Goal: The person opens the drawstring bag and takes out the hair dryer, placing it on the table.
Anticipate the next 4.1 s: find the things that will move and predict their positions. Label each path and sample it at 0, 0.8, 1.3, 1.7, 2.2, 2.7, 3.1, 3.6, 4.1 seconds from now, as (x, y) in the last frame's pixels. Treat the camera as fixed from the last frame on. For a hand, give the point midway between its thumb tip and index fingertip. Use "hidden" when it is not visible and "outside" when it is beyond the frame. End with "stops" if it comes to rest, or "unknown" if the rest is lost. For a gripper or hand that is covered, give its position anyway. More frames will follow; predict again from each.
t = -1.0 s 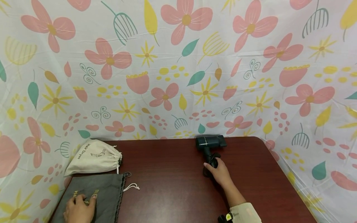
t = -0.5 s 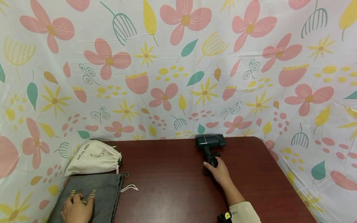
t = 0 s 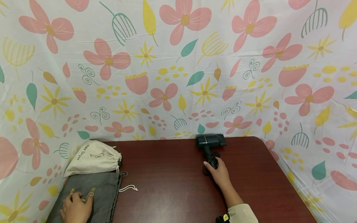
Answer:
left hand: (91, 198) (93, 194) (97, 183) (105, 170) (112, 164) (118, 159) (118, 159) (121, 160) (120, 162)

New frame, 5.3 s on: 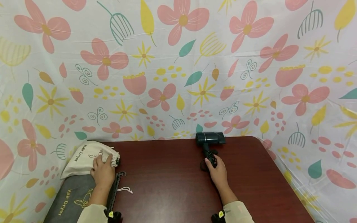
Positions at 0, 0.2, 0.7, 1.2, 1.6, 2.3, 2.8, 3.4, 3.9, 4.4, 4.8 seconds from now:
cream drawstring bag: (92, 159) (92, 159) (94, 158) (96, 157) (98, 156) (102, 155) (105, 155) (111, 153) (114, 153) (117, 153) (121, 154)
left hand: (118, 160) (118, 158) (119, 156) (119, 154) (121, 153) (125, 151) (128, 152) (133, 152) (136, 153) (140, 155) (142, 157)
right hand: (215, 156) (216, 157) (215, 156) (217, 156) (220, 155) (225, 152) (220, 151) (214, 152) (209, 153) (204, 155) (201, 156)

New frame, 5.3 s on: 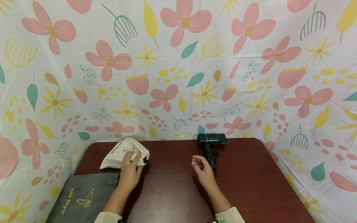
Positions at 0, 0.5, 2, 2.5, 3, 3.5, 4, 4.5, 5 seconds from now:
cream drawstring bag: (126, 154) (129, 154) (137, 155) (141, 156) (144, 157) (149, 159) (151, 159) stops
left hand: (147, 160) (150, 162) (158, 168) (162, 171) (165, 174) (168, 177) (169, 179) stops
right hand: (198, 159) (193, 162) (186, 168) (183, 171) (180, 173) (176, 174) (175, 175) stops

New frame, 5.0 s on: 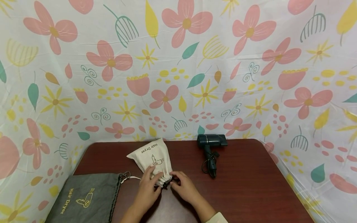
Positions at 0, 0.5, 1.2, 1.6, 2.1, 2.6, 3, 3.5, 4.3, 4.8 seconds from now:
cream drawstring bag: (153, 160) (153, 161) (159, 160) (161, 160) (164, 159) stops

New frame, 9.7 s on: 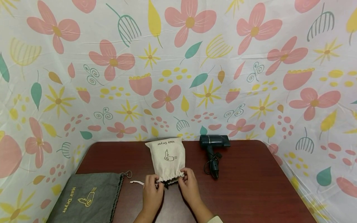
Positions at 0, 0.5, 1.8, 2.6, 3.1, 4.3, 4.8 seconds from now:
left hand: (165, 181) (165, 180) (161, 178) (158, 178) stops
right hand: (186, 174) (185, 175) (190, 173) (194, 172) stops

